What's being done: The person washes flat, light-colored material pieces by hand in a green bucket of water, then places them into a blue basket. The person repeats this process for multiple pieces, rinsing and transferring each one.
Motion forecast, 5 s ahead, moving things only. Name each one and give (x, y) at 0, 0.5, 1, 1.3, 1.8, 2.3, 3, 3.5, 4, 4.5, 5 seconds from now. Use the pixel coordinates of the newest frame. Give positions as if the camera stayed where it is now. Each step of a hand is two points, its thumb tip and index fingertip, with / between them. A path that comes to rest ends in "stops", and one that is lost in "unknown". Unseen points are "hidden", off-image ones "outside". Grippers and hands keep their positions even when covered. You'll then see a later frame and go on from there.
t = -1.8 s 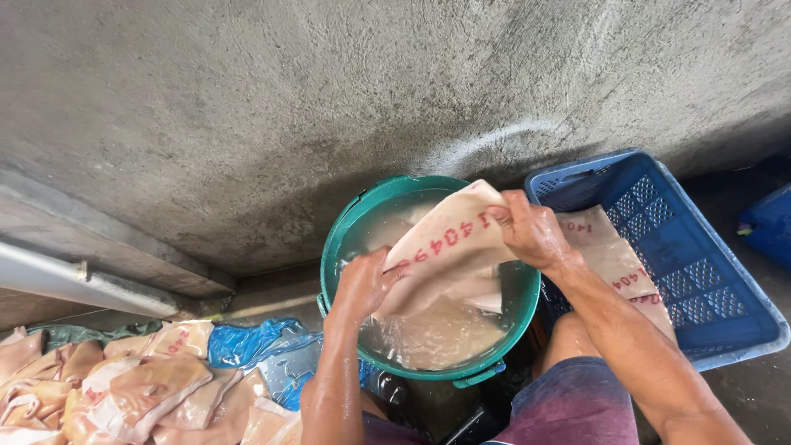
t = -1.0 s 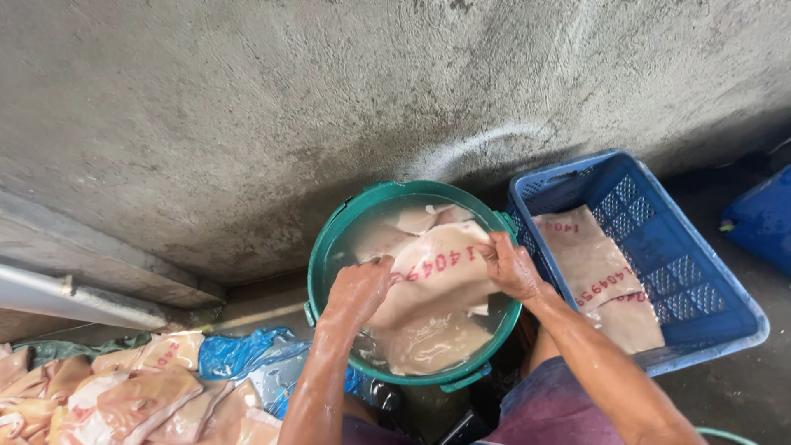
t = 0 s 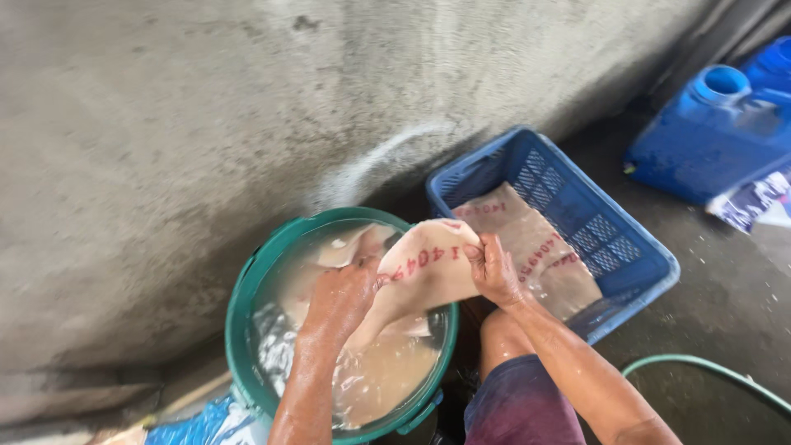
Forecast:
pale skin sheet with red stamped numbers: (423, 269) (562, 226) (562, 284) (552, 294) (551, 281) stops
pale pink skin sheet with red stamp: hidden hidden hidden hidden hidden hidden (356, 301) (349, 310) (344, 323) (349, 317) (335, 308)
left hand: (389, 278)/(373, 268) (536, 231)/(524, 222) (541, 283)/(528, 279) (531, 296)/(519, 289) (548, 282)/(528, 234) (539, 227)/(519, 171) (318, 308)/(300, 284) (310, 315)/(306, 303) (318, 327)/(313, 312) (307, 334)/(295, 318) (319, 321)/(267, 320)
right hand: (466, 245)/(476, 237) (599, 214)/(614, 206) (586, 252)/(598, 251) (582, 271)/(583, 263) (588, 261)/(583, 251) (543, 212)/(548, 192) (338, 262)/(329, 219) (330, 283)/(329, 275) (334, 312)/(331, 288) (345, 279)/(349, 250) (336, 276)/(328, 256)

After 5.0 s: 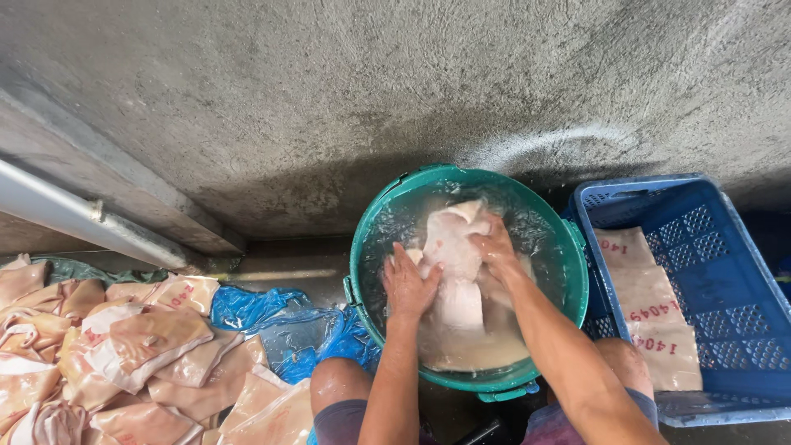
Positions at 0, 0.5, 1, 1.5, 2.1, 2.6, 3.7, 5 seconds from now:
pale pink skin sheet with red stamp: (455, 262) (453, 289) (448, 286) (436, 278) (451, 273) (462, 287) (453, 263) (431, 245)
left hand: (443, 265)/(394, 241) (425, 267)/(429, 253) (414, 245)/(432, 251) (391, 238)/(398, 234) (397, 248)/(417, 254) (456, 288)/(434, 273) (428, 255)/(432, 253) (386, 237)/(410, 224)
right hand: (465, 235)/(465, 214) (444, 255)/(453, 231) (426, 267)/(422, 249) (444, 250)/(452, 232) (426, 271)/(427, 249) (457, 266)/(465, 253) (434, 274)/(437, 240) (454, 265)/(452, 260)

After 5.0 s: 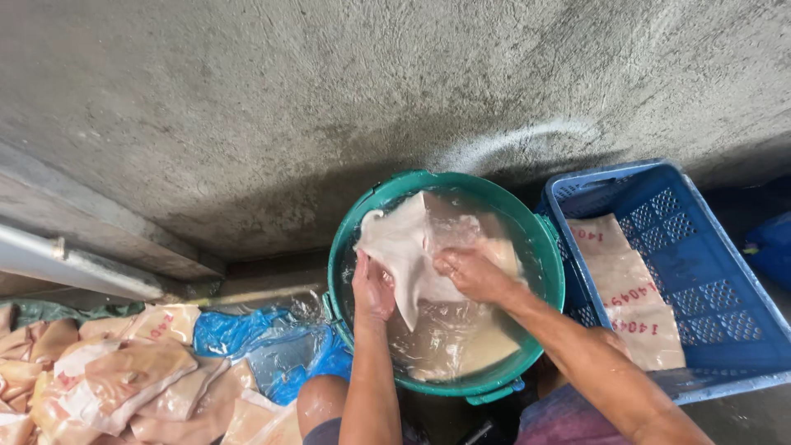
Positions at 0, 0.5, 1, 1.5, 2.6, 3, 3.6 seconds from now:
pale pink skin sheet with red stamp: (408, 251) (406, 250) (445, 229) (453, 229) (429, 291) (426, 238) (473, 234)
left hand: (362, 248)/(385, 232) (403, 272)/(384, 244) (427, 274)/(388, 237) (420, 285)/(419, 270) (425, 272)/(386, 250) (421, 274)/(414, 250) (417, 249)/(410, 233)
right hand: (432, 269)/(431, 264) (440, 281)/(429, 270) (469, 200)/(459, 199) (445, 291)/(429, 264) (420, 253)/(426, 251) (453, 229)/(444, 215) (528, 217)/(531, 196)

